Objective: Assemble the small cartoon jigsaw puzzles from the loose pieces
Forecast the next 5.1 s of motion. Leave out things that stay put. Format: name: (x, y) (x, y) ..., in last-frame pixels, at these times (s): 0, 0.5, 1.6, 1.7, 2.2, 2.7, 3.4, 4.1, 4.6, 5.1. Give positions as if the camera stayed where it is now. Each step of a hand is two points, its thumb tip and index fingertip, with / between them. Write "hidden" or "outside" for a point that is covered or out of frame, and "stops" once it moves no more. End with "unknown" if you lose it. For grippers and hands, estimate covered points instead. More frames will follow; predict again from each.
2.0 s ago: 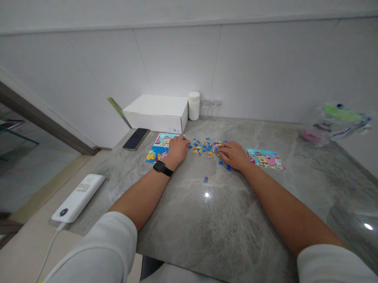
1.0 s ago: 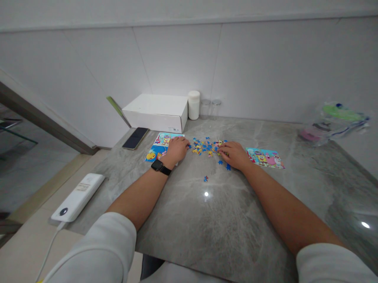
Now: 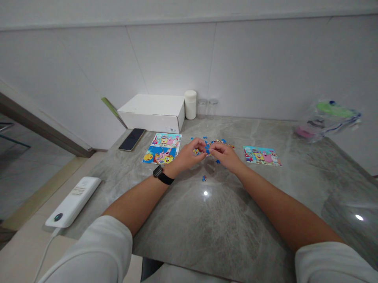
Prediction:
blue jigsaw piece: (207, 147) (206, 148) (203, 156) (201, 158) (195, 159) stops
yellow and blue jigsaw piece: (209, 151) (210, 147) (213, 146) (214, 145) (216, 144) (219, 142) (218, 144) (215, 146) (215, 145) (206, 162)
left hand: (206, 155)/(205, 147) (205, 155)/(207, 146) (202, 153)/(200, 157) (200, 155)/(197, 159) (193, 156)/(191, 160) (189, 142)/(187, 144) (200, 156)/(198, 155) (207, 163)/(205, 159) (205, 155)/(204, 156) (202, 159)/(201, 165)
right hand: (208, 150)/(209, 155) (211, 148)/(211, 153) (213, 147)/(211, 148) (216, 146)/(214, 147) (218, 145)/(216, 146) (221, 143)/(218, 145) (219, 145)/(217, 146) (217, 147)/(214, 149) (217, 146)/(215, 147) (209, 163)/(209, 161)

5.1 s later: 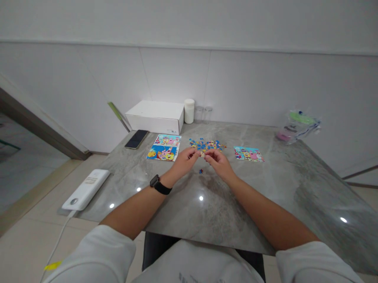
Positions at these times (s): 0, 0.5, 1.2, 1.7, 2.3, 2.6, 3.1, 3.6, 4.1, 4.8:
yellow and blue jigsaw piece: (203, 156) (202, 162) (202, 162) (203, 164) (200, 166) (197, 169) stops
left hand: (200, 152)/(199, 158) (201, 163)/(200, 166) (202, 163)/(199, 166) (202, 168)/(202, 158) (196, 171)/(199, 166) (196, 173)/(198, 166) (195, 173)/(197, 171) (196, 173)/(198, 170) (190, 163)/(191, 158) (191, 165)/(193, 160)
right hand: (205, 156)/(205, 156) (204, 163)/(203, 163) (204, 161)/(204, 164) (205, 162)/(205, 166) (204, 167)/(201, 166) (200, 174)/(201, 171) (203, 174)/(201, 172) (203, 173)/(202, 171) (206, 165)/(204, 165) (207, 164)/(204, 164)

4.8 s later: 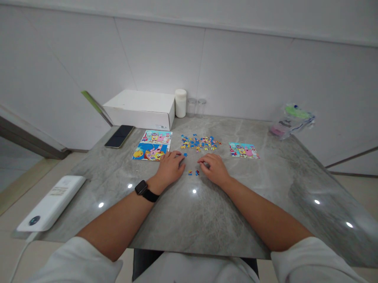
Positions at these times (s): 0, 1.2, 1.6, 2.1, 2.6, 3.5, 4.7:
blue jigsaw piece: (185, 155) (186, 159) (184, 157) (176, 150) (177, 149) (184, 154) (188, 155)
blue jigsaw piece: hidden hidden hidden hidden (181, 133) (190, 145) (193, 154)
left hand: (184, 165)/(186, 159) (185, 161)/(191, 161) (182, 159)/(186, 160) (173, 151)/(176, 152) (174, 151)/(177, 151) (183, 156)/(185, 154) (188, 157)/(186, 159)
right hand: (201, 164)/(198, 164) (202, 162)/(199, 152) (208, 150)/(206, 142) (188, 133)/(188, 132) (184, 139)/(182, 137) (192, 147)/(190, 147) (193, 158)/(193, 151)

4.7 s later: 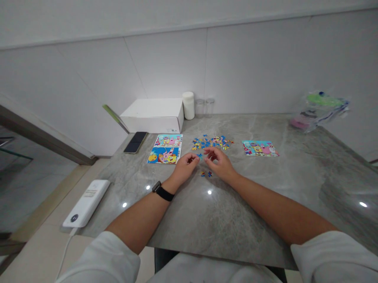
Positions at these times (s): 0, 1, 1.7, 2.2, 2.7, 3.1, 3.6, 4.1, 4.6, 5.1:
blue jigsaw piece: (204, 155) (203, 158) (202, 159) (200, 159) stops
right hand: (205, 159)/(204, 152) (205, 161)/(201, 156) (203, 163)/(200, 157) (204, 162)/(200, 160) (201, 166)/(197, 164) stops

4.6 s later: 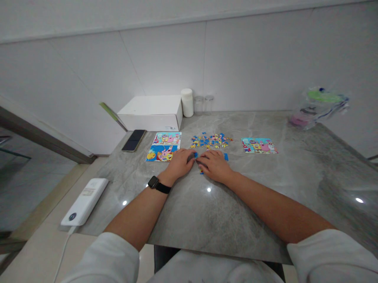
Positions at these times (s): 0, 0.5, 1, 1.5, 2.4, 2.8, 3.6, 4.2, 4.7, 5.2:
blue jigsaw piece: hidden hidden (202, 133) (202, 131) (208, 133) (209, 145) (201, 154) stops
right hand: (199, 166)/(196, 161) (200, 165)/(196, 161) (214, 145)/(208, 141) (203, 134)/(201, 131) (208, 136)/(207, 135) (210, 146)/(209, 144) (202, 154)/(201, 152) (201, 155)/(200, 153) stops

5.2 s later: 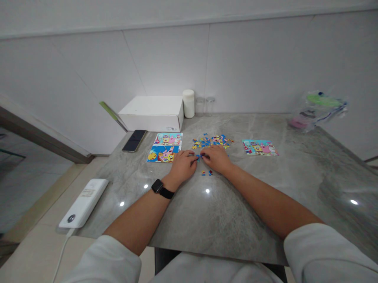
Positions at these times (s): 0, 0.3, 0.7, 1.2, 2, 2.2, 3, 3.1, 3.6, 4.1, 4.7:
small blue jigsaw piece: hidden hidden hidden hidden hidden hidden hidden hidden (205, 135) (205, 134) (214, 142)
left hand: (196, 162)/(199, 159) (196, 162)/(200, 158) (196, 162)/(199, 159) (196, 161)/(199, 158) (194, 160)/(192, 159) stops
right hand: (203, 157)/(201, 156) (202, 158)/(200, 158) (203, 160)/(199, 160) (207, 158)/(203, 158) (223, 139)/(219, 137) (229, 138)/(225, 135) (223, 143)/(219, 141) (223, 143)/(220, 141) (215, 135)/(214, 134) (206, 135)/(204, 134) (216, 146)/(214, 145)

